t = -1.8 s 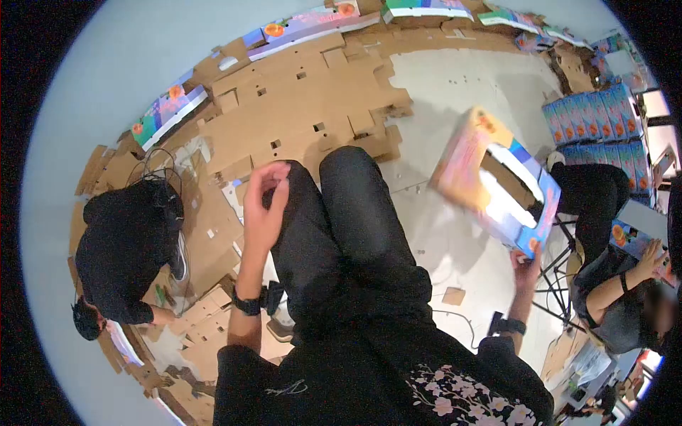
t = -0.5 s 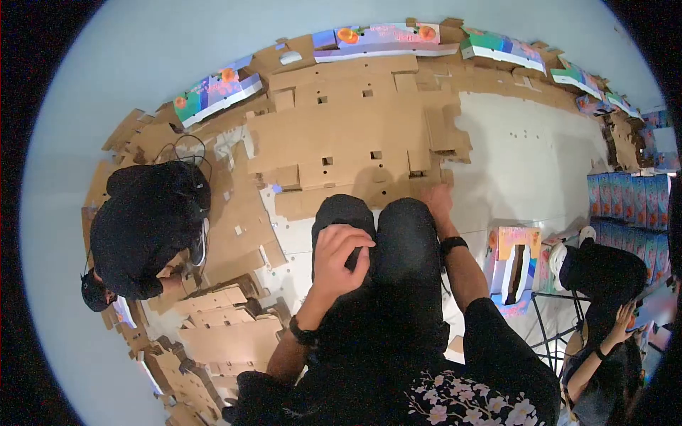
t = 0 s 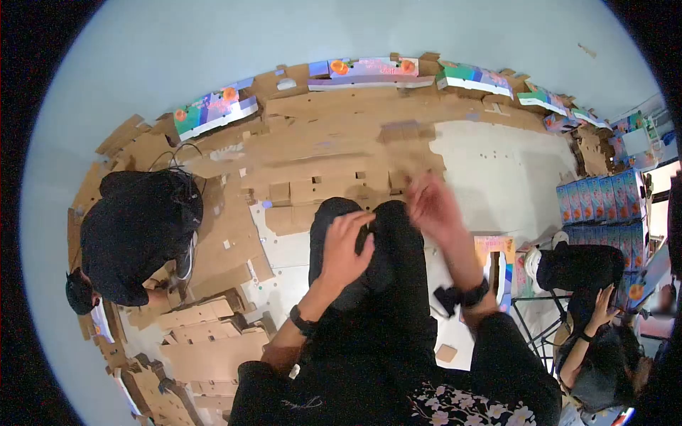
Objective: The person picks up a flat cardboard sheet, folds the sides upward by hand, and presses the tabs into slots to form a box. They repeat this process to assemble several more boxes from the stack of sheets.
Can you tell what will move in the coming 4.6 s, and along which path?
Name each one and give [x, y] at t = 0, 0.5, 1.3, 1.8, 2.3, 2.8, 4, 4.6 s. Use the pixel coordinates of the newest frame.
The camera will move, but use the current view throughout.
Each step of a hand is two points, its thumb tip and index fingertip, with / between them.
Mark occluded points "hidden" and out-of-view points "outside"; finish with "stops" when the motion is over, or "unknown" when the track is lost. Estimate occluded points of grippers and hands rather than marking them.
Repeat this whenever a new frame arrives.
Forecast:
foldable printed cardboard peach box: [336, 162] [313, 258] [371, 281] [387, 291] [393, 305] [390, 311] [381, 295] [397, 305]
left hand: [374, 237]/[375, 222] [358, 251]/[343, 239] [245, 309]/[230, 296] [275, 370]/[258, 327] [329, 359]/[355, 335] [325, 346]/[304, 317] [331, 321]/[311, 289] [320, 271]/[302, 218]
right hand: [424, 177]/[416, 173] [335, 347]/[334, 341] [462, 315]/[467, 303] [469, 358]/[479, 318] [431, 352]/[412, 330] [437, 328]/[457, 302] [427, 313]/[441, 281] [483, 339]/[486, 301]

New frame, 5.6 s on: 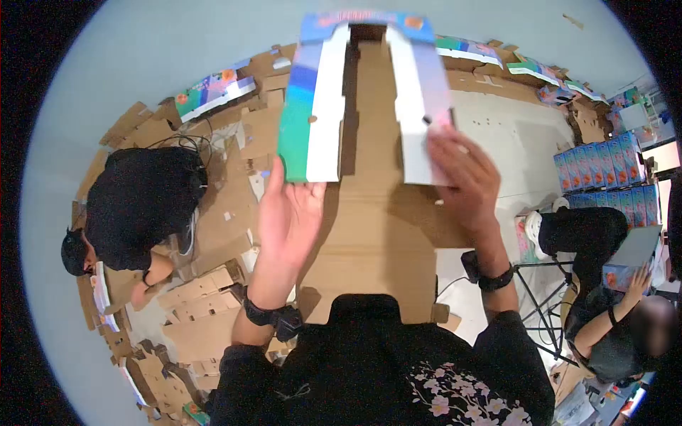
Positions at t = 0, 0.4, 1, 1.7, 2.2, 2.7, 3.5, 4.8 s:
foldable printed cardboard peach box: [368, 122] [371, 156] [376, 151] [375, 187] [371, 203] [369, 203] [367, 193] [479, 230]
left hand: [270, 159]/[295, 139] [299, 238]/[270, 217] [338, 251]/[310, 229] [317, 299]/[309, 252] [309, 255]/[304, 224] [306, 314]/[297, 261] [305, 263]/[303, 231] [335, 220]/[343, 215]
right hand: [440, 171]/[433, 143] [434, 237]/[444, 226] [418, 254]/[426, 233] [436, 287]/[429, 253] [434, 245]/[432, 226] [442, 298]/[447, 250] [444, 256]/[436, 238] [459, 253]/[484, 241]

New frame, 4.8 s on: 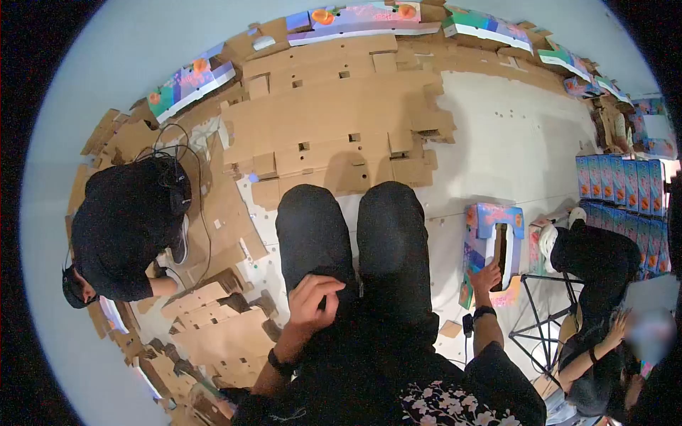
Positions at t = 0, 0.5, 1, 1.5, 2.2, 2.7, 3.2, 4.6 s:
foldable printed cardboard peach box: [328, 115] [328, 115] [319, 121] [256, 292] [329, 333] [348, 317] [356, 339] [360, 331]
left hand: [331, 288]/[339, 285] [333, 285]/[342, 281] [334, 287]/[339, 284] [376, 296]/[326, 277] [308, 365]/[306, 351] [238, 343]/[220, 317] [290, 363]/[258, 340] [300, 330]/[285, 297]
right hand: [468, 269]/[496, 259] [410, 175]/[424, 161] [400, 161]/[409, 153] [305, 382]/[296, 350] [450, 346]/[446, 337] [483, 343]/[490, 312] [430, 368]/[472, 336] [434, 315]/[445, 287]

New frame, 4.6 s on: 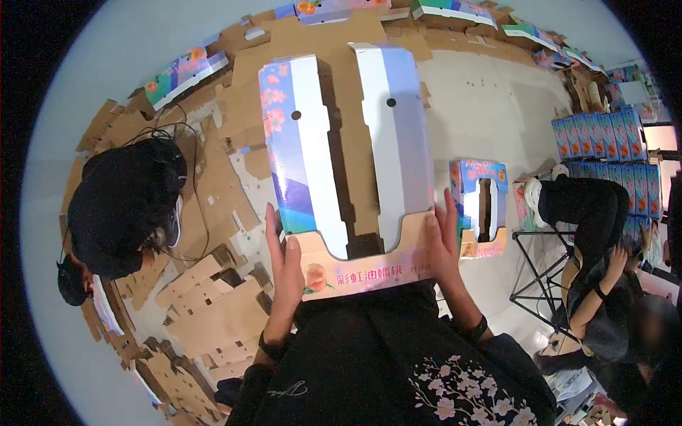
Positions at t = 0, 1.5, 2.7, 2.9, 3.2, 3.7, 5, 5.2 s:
foldable printed cardboard peach box: [350, 176] [321, 44] [338, 126] [338, 112] [348, 178] [350, 186] [350, 174] [350, 175]
left hand: [292, 237]/[277, 209] [130, 129]/[161, 63] [296, 247]/[246, 210] [287, 217]/[272, 178] [297, 313]/[289, 252] [291, 278]/[283, 240] [285, 254]/[285, 228] [286, 242]/[274, 216]
right hand: [425, 223]/[432, 198] [448, 93]/[458, 21] [409, 231]/[420, 197] [414, 198]/[418, 177] [440, 273]/[432, 230] [445, 238]/[448, 213] [433, 222]/[431, 195] [431, 219]/[431, 193]

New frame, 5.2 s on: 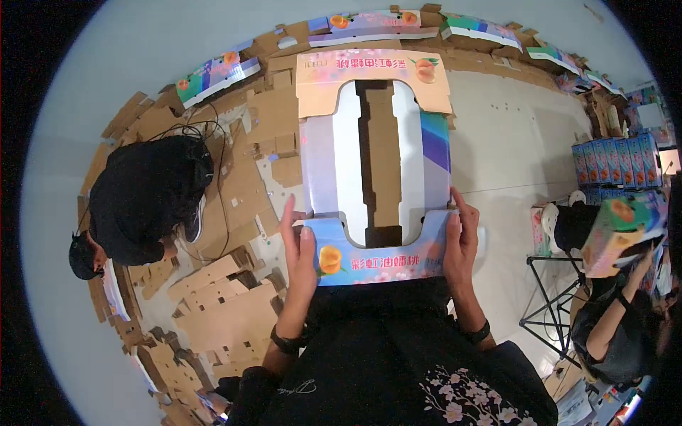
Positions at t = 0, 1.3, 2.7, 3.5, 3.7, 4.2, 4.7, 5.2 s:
foldable printed cardboard peach box: [375, 170] [494, 206] [500, 217] stops
foldable printed cardboard peach box: hidden [356, 68] [355, 129] [363, 177] [366, 177] [385, 171] [381, 168] [385, 149]
left hand: [308, 226]/[299, 202] [354, 190]/[358, 185] [359, 224]/[343, 204] [246, 272]/[235, 250] [254, 310]/[234, 271] [321, 279]/[303, 232] [308, 302]/[345, 256] [310, 233]/[295, 202]
right hand: [452, 213]/[453, 189] [461, 192]/[484, 177] [432, 237]/[434, 225] [497, 271]/[504, 242] [483, 300]/[492, 252] [443, 284]/[494, 221] [450, 298]/[423, 264] [447, 234]/[463, 205]

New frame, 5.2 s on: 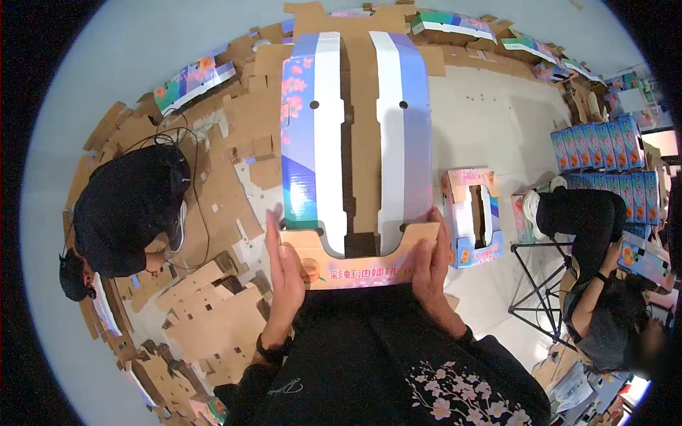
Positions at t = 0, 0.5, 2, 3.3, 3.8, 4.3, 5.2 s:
foldable printed cardboard peach box: [357, 160] [355, 166] [356, 25] [338, 135] [341, 121] [344, 199] [337, 192]
left hand: [288, 246]/[272, 215] [280, 234]/[287, 207] [151, 56]/[192, 10] [306, 261]/[291, 239] [290, 201]/[271, 169] [306, 333]/[278, 259] [278, 265]/[276, 231]
right hand: [422, 239]/[437, 209] [435, 228]/[432, 204] [361, 142]/[412, 56] [401, 251]/[408, 221] [413, 190]/[424, 173] [424, 285]/[453, 225] [425, 235]/[421, 210]

